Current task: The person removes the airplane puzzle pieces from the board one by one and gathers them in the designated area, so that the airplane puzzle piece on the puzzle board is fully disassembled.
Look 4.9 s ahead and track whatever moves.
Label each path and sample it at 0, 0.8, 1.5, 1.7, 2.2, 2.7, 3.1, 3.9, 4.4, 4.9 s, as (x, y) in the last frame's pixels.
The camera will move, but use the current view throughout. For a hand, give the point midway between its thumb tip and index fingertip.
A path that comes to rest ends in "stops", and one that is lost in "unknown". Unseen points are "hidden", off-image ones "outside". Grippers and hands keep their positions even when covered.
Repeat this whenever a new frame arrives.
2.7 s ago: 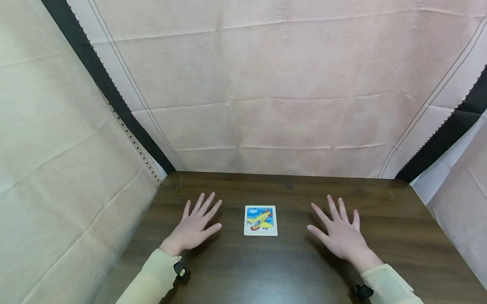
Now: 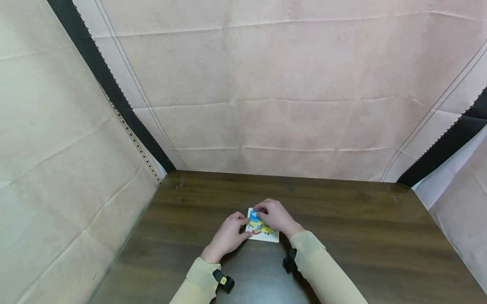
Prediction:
blue puzzle piece with cloud: (255, 215) (255, 215) (255, 215) (255, 216) (254, 215) (254, 215) (254, 215) (254, 213) (258, 210) (287, 213)
left hand: (250, 227) (250, 227) (254, 240) stops
right hand: (253, 213) (252, 214) (253, 214) (253, 214) (252, 213) (251, 212) (251, 212) (251, 212) (256, 207) (287, 208)

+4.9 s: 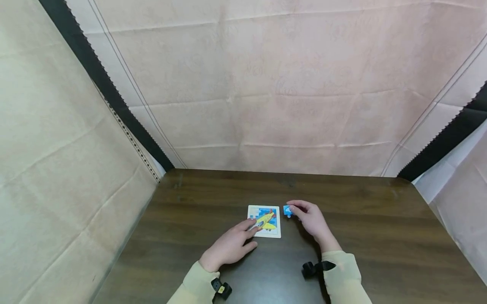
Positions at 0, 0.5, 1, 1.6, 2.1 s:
blue puzzle piece with cloud: (288, 210) (297, 214) (299, 212) (297, 208) (295, 208)
right hand: (287, 205) (298, 209) (299, 208) (297, 203) (296, 208)

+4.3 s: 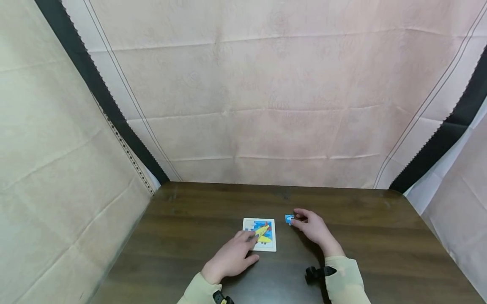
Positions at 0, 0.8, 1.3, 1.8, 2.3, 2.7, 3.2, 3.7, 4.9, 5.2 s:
right hand: (291, 216) (264, 223) (258, 225) stops

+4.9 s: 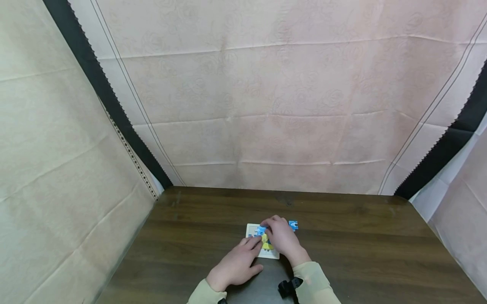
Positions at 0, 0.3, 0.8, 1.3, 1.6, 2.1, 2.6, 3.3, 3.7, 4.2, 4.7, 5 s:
blue sky puzzle piece: (262, 230) (262, 230) (262, 230) (261, 229) (261, 229) (262, 229) (268, 224) (285, 221) (292, 218) (297, 219) (302, 220) (306, 222)
right hand: (261, 230) (261, 230) (261, 229) (260, 229) (260, 229) (261, 229) (267, 222) (285, 219) (291, 216) (297, 216) (303, 218) (307, 220)

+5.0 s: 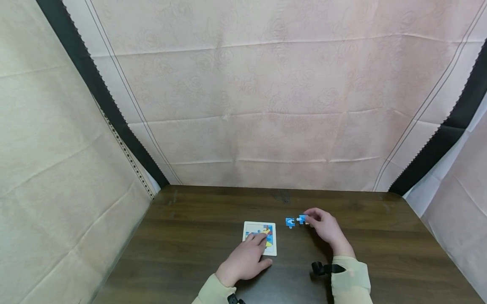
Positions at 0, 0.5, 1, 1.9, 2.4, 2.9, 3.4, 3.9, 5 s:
right hand: (304, 217) (304, 219) (303, 225) (303, 225) (303, 225) (303, 224) (300, 218) (269, 226) (268, 228)

